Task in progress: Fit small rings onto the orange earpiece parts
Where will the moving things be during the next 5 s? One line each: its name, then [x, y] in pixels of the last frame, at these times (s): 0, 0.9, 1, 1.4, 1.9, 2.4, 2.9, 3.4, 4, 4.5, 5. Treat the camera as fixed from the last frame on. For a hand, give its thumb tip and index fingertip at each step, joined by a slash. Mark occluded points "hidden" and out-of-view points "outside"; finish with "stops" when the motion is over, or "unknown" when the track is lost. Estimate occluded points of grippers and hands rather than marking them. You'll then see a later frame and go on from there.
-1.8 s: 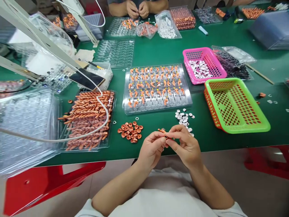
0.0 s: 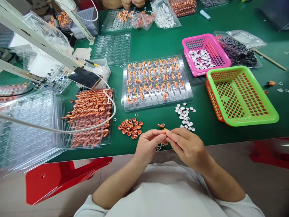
round copper-orange earpiece cap: [166, 136] [166, 137] [167, 138] [169, 138] [168, 146] [167, 145] [165, 147] [167, 140] stops
left hand: [166, 135]/[165, 134] [164, 136]/[164, 138] [164, 137]/[164, 139] [168, 145]/[164, 132] [172, 152]/[170, 137] [172, 152]/[170, 137] [171, 155]/[167, 138] [171, 146]/[167, 131] [168, 139]/[166, 138] [167, 139]/[165, 140] [167, 140]/[165, 142]
right hand: [172, 139]/[164, 132] [168, 141]/[162, 133] [168, 142]/[162, 133] [172, 144]/[166, 134] [172, 150]/[164, 141] [172, 150]/[165, 140] [170, 152]/[163, 141] [170, 144]/[164, 135] [171, 143]/[165, 132] [170, 143]/[164, 133] [169, 145]/[164, 138]

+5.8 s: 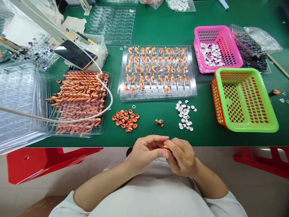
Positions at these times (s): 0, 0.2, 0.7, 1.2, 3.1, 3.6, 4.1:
round copper-orange earpiece cap: [166, 146] [165, 147] [168, 136] [159, 139] hidden hidden hidden
left hand: [171, 154]/[169, 140] [170, 154]/[168, 140] [169, 145]/[167, 130] [159, 144]/[159, 142] [50, 105]/[55, 105] [57, 105]/[61, 104] [57, 107]/[56, 104]
right hand: [167, 153]/[162, 144] [167, 153]/[162, 143] [171, 137]/[164, 132] [166, 135]/[157, 132] unknown

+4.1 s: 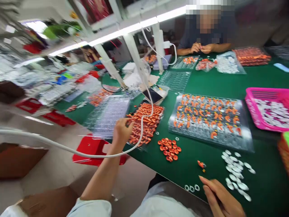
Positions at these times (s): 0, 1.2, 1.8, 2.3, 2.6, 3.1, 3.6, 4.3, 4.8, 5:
orange earpiece body with wired parts: [201, 165] [210, 175] [212, 186] [211, 189] [211, 189] [214, 187] [212, 187] [214, 196] [212, 196] [211, 196]
left hand: [133, 123]/[132, 121] [208, 182]/[208, 174] [209, 184]/[210, 182] [200, 180]/[207, 182] [204, 185]/[212, 182] [204, 184]/[215, 183] [206, 186]/[218, 184] [215, 196]/[210, 192] [212, 197]/[210, 197] [211, 197]/[208, 197]
right hand: [204, 190]/[198, 178] [214, 180]/[215, 178] [216, 187]/[215, 186] [216, 190]/[215, 190] [215, 194]/[213, 178] [210, 189]/[211, 190] [212, 189]/[210, 187] [216, 199]/[214, 194] [215, 198]/[213, 192] [214, 199]/[211, 194]

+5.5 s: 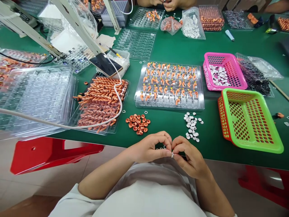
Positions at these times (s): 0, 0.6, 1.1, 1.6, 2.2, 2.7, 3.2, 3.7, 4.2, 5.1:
orange earpiece body with wired parts: [173, 154] [174, 152] [177, 151] [176, 152] [174, 153] [177, 149] [184, 151] [176, 151] stops
small white ring: [172, 155] [172, 153] [176, 151] [175, 154] [173, 155] [169, 147] [173, 143] [173, 150] [173, 151] [171, 148]
left hand: [173, 155]/[170, 154] [171, 152]/[169, 153] [176, 150]/[174, 154] [177, 153]/[172, 153] [172, 153]/[170, 155] [167, 145]/[165, 147] [170, 142]/[169, 144] [174, 149]/[169, 150] [173, 151]/[168, 151] [172, 146]/[166, 148]
right hand: [175, 156]/[174, 156] [176, 155]/[175, 156] [180, 152]/[177, 152] [180, 154]/[175, 155] [177, 156]/[175, 158] [180, 152]/[178, 153] [188, 155]/[186, 154] [178, 152]/[177, 152] [177, 153]/[177, 154] [180, 151]/[179, 152]

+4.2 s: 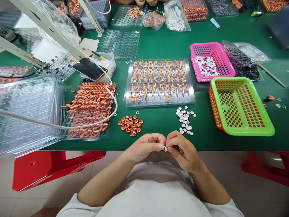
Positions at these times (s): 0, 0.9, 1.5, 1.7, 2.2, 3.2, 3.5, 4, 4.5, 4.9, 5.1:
orange earpiece body with wired parts: [167, 148] [169, 146] [166, 148] [167, 147] [166, 147] [169, 139] [168, 139] [168, 139] [173, 145] [169, 147] [168, 147]
small white ring: [165, 148] [162, 145] [164, 147] [163, 147] [164, 147] [168, 138] [166, 139] [169, 142] [172, 146] [168, 148] [166, 149]
left hand: [164, 148]/[161, 149] [162, 143]/[157, 145] [164, 145]/[159, 147] [163, 144]/[158, 147] [164, 145]/[160, 147] [165, 147]/[170, 139] [165, 145]/[168, 139] [166, 147]/[172, 137] [170, 146]/[168, 145] [167, 148]/[165, 148] [167, 150]/[166, 148]
right hand: [169, 149]/[168, 150] [173, 146]/[171, 148] [169, 148]/[167, 149] [169, 147]/[168, 148] [169, 147]/[167, 149] [171, 141]/[169, 141] [169, 142]/[167, 141] [171, 141]/[168, 140] [174, 145]/[172, 146] [171, 147]/[168, 147] [170, 149]/[168, 148]

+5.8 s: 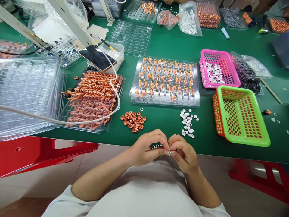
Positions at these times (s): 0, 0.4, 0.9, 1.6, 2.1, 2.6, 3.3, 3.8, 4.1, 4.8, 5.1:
orange earpiece body with wired parts: [171, 152] [171, 153] [170, 152] [168, 155] [169, 154] [170, 155] [169, 156] [169, 156] [168, 157] stops
small white ring: [170, 153] [169, 154] [169, 154] [167, 156] [168, 155] [169, 156] [168, 157] [168, 157] stops
left hand: [170, 152]/[170, 153] [170, 152]/[169, 154] [169, 151]/[169, 153] [166, 151]/[166, 157] [168, 152]/[167, 155] [168, 154]/[167, 157] [169, 154]/[168, 157] [169, 154]/[167, 157] [169, 155]/[167, 158] stops
right hand: [172, 153]/[170, 152] [173, 153]/[170, 152] [171, 153]/[169, 152] [169, 156]/[168, 156] [170, 155]/[168, 154] [170, 156]/[169, 155] [170, 157]/[168, 156] [170, 157]/[168, 156] [169, 158]/[168, 157] stops

